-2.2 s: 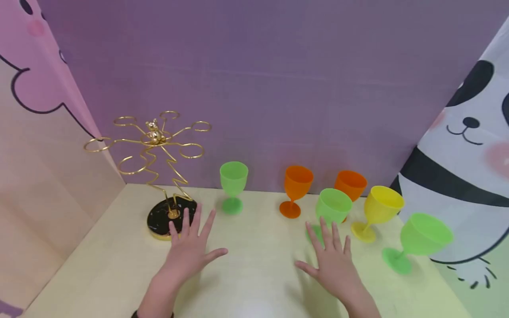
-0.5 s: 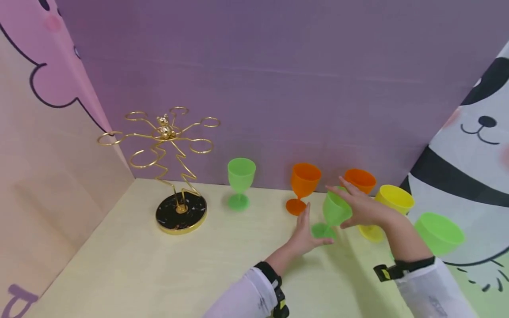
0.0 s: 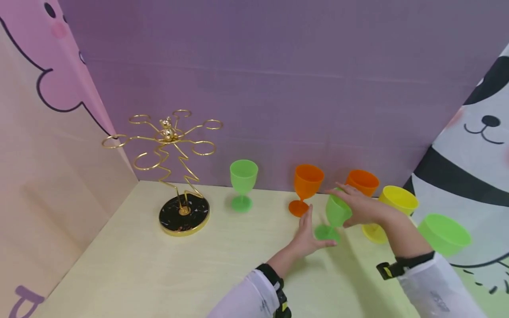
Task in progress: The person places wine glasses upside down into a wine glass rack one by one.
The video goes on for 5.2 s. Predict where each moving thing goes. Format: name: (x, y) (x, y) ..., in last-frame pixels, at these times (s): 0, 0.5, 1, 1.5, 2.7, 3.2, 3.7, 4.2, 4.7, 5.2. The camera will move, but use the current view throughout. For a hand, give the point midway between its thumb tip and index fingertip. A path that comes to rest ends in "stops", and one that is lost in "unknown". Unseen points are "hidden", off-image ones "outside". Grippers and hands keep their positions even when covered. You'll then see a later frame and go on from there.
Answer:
green plastic wine glass: (336, 215) (336, 215) (337, 214) (340, 208) (342, 175) (328, 181) (320, 189) (324, 194) (320, 196) (319, 197)
right hand: (335, 210) (336, 208) (336, 209) (341, 202) (364, 172) (349, 181) (340, 193) (338, 201) (332, 205) (331, 204)

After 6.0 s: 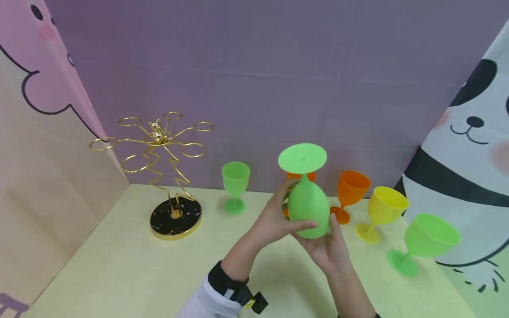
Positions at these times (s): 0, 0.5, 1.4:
green plastic wine glass: (307, 198) (301, 194) (282, 188)
left hand: (309, 199) (302, 195) (283, 189)

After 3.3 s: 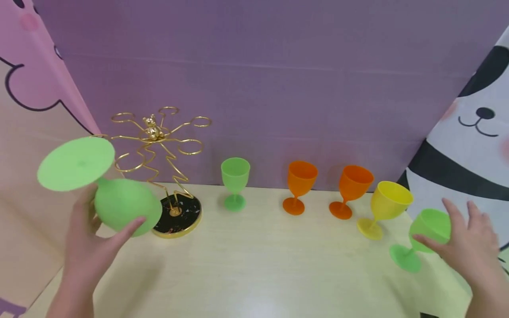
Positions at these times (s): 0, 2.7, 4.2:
green plastic wine glass: (114, 195) (140, 185) (143, 192)
left hand: (122, 202) (143, 185) (145, 193)
right hand: (431, 214) (423, 225) (423, 227)

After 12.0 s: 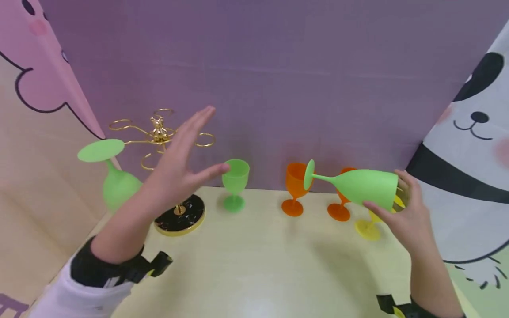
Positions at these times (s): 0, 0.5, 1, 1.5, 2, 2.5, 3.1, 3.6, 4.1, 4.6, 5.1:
green plastic wine glass: (359, 185) (323, 197) (304, 208) (293, 213) (284, 223) (280, 228) (281, 228) (282, 229) (282, 228) (281, 227) hidden
left hand: (223, 138) (227, 185) (241, 197) (268, 208) (273, 217) (283, 229) (284, 232) (287, 229) stops
right hand: (382, 185) (344, 198) (324, 210) (311, 216) (299, 224) (294, 229) stops

